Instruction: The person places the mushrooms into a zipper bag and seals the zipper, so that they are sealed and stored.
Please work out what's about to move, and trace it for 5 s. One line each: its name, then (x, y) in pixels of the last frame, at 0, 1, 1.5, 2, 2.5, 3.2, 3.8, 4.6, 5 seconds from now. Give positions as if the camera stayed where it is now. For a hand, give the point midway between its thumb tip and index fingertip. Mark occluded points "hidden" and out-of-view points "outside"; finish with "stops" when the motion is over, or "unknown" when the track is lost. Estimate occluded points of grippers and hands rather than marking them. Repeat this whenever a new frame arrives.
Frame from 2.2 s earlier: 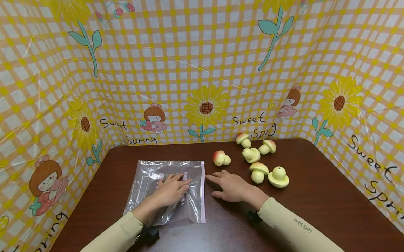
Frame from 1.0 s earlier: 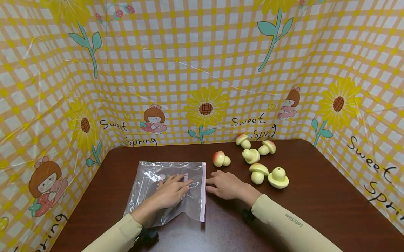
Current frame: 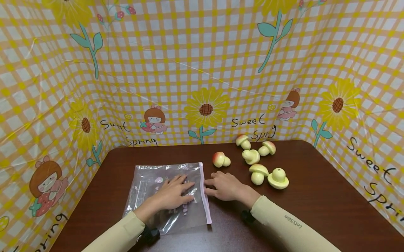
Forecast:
left hand: (206, 187) (203, 187) (205, 188) (206, 188) (205, 186) (204, 182) (202, 179) stops

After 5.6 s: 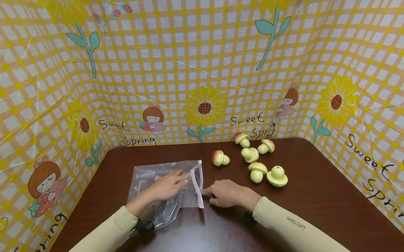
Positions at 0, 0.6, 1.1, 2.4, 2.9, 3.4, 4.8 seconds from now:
right hand: (215, 195) (216, 195) (216, 195) (217, 186) (223, 172) (230, 162) (235, 157)

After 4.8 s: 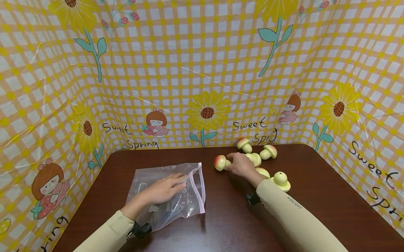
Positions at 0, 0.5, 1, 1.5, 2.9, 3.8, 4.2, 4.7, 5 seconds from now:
yellow toy mushroom with red cap: (222, 163) (222, 163) (221, 164) (220, 164) (217, 166) (213, 169) (211, 173) (204, 179) (201, 181)
right hand: (237, 162) (236, 162) (235, 164) (233, 164) (231, 165) (227, 169) (225, 173) (218, 180) (214, 182)

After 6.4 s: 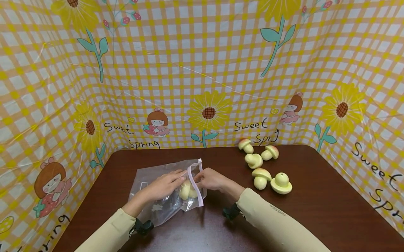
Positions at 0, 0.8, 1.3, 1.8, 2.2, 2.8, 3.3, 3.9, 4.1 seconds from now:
right hand: (204, 185) (214, 182) (225, 180) (234, 177) (243, 175) (256, 176) (268, 180) (270, 183) (273, 180)

